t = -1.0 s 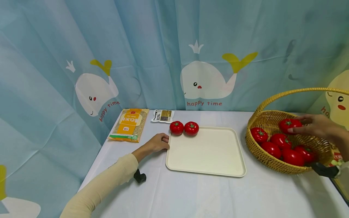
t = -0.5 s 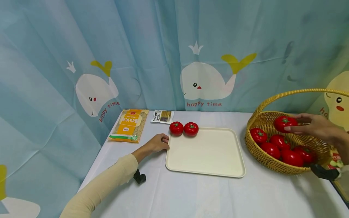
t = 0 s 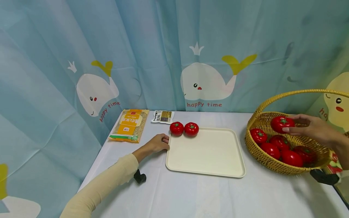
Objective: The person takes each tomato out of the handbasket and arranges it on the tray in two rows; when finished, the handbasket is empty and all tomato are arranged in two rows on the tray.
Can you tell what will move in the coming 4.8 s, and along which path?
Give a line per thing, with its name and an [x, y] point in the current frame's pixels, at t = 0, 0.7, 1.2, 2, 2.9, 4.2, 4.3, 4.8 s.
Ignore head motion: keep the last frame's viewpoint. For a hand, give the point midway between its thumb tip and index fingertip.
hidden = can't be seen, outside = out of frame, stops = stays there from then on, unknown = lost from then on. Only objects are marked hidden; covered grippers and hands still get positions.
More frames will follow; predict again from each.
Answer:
red tomato: [282, 125] [278, 130] [269, 136] [245, 138] [218, 132] [210, 127] stops
right hand: [293, 123] [289, 130] [280, 135] [255, 137] [225, 133] [216, 126] stops

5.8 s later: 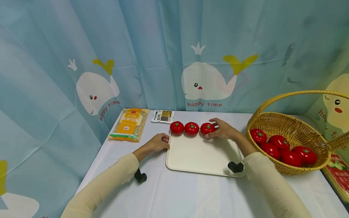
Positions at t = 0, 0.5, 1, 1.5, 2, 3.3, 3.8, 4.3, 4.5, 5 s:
right hand: [214, 128] [221, 125] [239, 131] [265, 134] [278, 136] [277, 121] [266, 128] [272, 121] [270, 123] [267, 128]

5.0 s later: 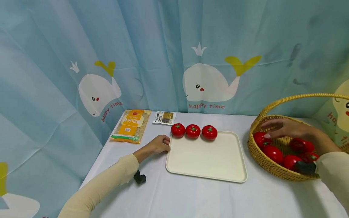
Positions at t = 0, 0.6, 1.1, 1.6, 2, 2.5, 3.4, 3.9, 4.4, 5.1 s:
red tomato: [261, 139] [261, 139] [261, 138] [266, 134] [269, 132] [275, 137] [258, 154] [245, 157] [237, 149] [232, 139]
right hand: [271, 131] [268, 136] [267, 136] [272, 130] [277, 128] [281, 131] [264, 151] [251, 150] [243, 149] [236, 139]

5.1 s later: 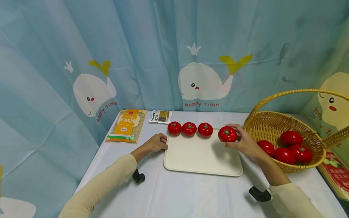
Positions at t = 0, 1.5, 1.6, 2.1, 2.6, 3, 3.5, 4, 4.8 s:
red tomato: [227, 135] [223, 130] stops
right hand: [231, 135] [230, 130] [230, 129] [230, 129] [230, 129] [231, 132] [238, 141] [284, 138] [287, 148]

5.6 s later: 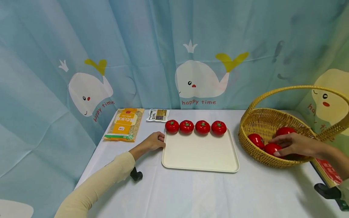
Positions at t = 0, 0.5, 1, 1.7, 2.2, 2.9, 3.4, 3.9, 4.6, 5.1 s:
red tomato: [273, 150] [273, 150] [276, 144] [267, 138] [255, 135] [233, 134] [214, 132] [201, 135] [191, 137] [185, 141]
right hand: [279, 147] [278, 148] [280, 140] [274, 134] [262, 134] [237, 134] [219, 132] [205, 134] [194, 136] [189, 139]

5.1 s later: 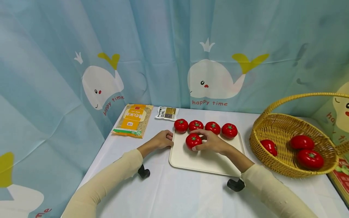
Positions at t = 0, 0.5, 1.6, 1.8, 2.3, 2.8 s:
red tomato: [194, 142] [186, 143] [182, 142] stops
right hand: [198, 140] [191, 140] [187, 140] [187, 140] [188, 141] [194, 140]

